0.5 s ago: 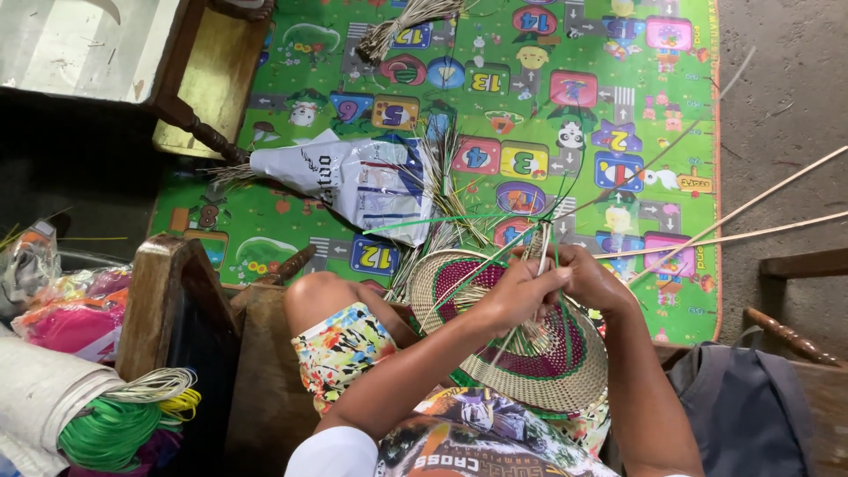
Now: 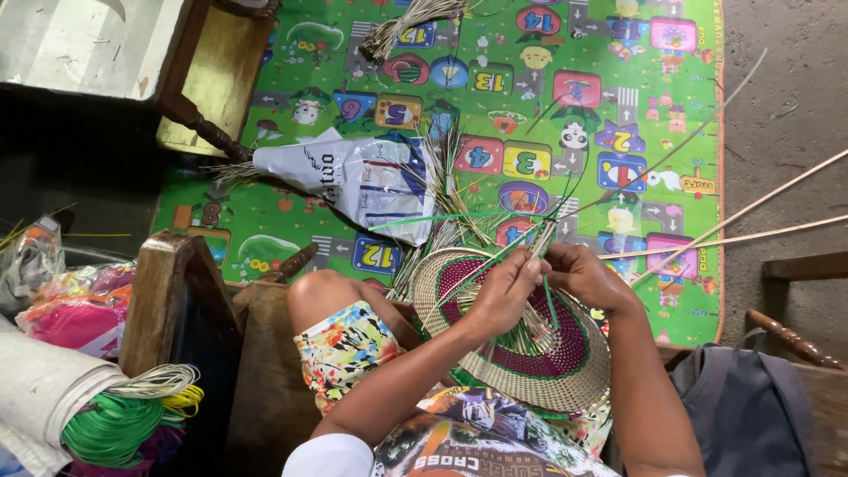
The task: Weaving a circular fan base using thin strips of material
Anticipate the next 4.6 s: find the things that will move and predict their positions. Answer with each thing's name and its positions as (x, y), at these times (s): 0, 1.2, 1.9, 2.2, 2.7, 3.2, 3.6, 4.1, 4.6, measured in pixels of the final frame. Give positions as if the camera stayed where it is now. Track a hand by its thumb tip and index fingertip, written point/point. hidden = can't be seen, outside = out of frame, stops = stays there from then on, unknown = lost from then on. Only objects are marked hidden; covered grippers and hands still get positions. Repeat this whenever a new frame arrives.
round woven fan with loose strips: (522, 331) (525, 332) (534, 341) (564, 330) (513, 321) (486, 331) (486, 337) (494, 329) (493, 316)
left hand: (534, 258)/(547, 268) (532, 281)/(521, 284) (542, 305)/(536, 301) (578, 327)/(582, 307) (537, 339)/(534, 335) (502, 341)/(498, 340) (504, 339)/(494, 348) (496, 333)/(486, 325) (541, 274)/(542, 280)
right hand: (541, 281)/(532, 260) (532, 283)/(520, 252) (548, 295)/(540, 267) (597, 302)/(587, 278) (537, 305)/(540, 289) (495, 304)/(491, 284) (496, 305)/(490, 279) (497, 291)/(495, 265) (498, 290)/(507, 287)

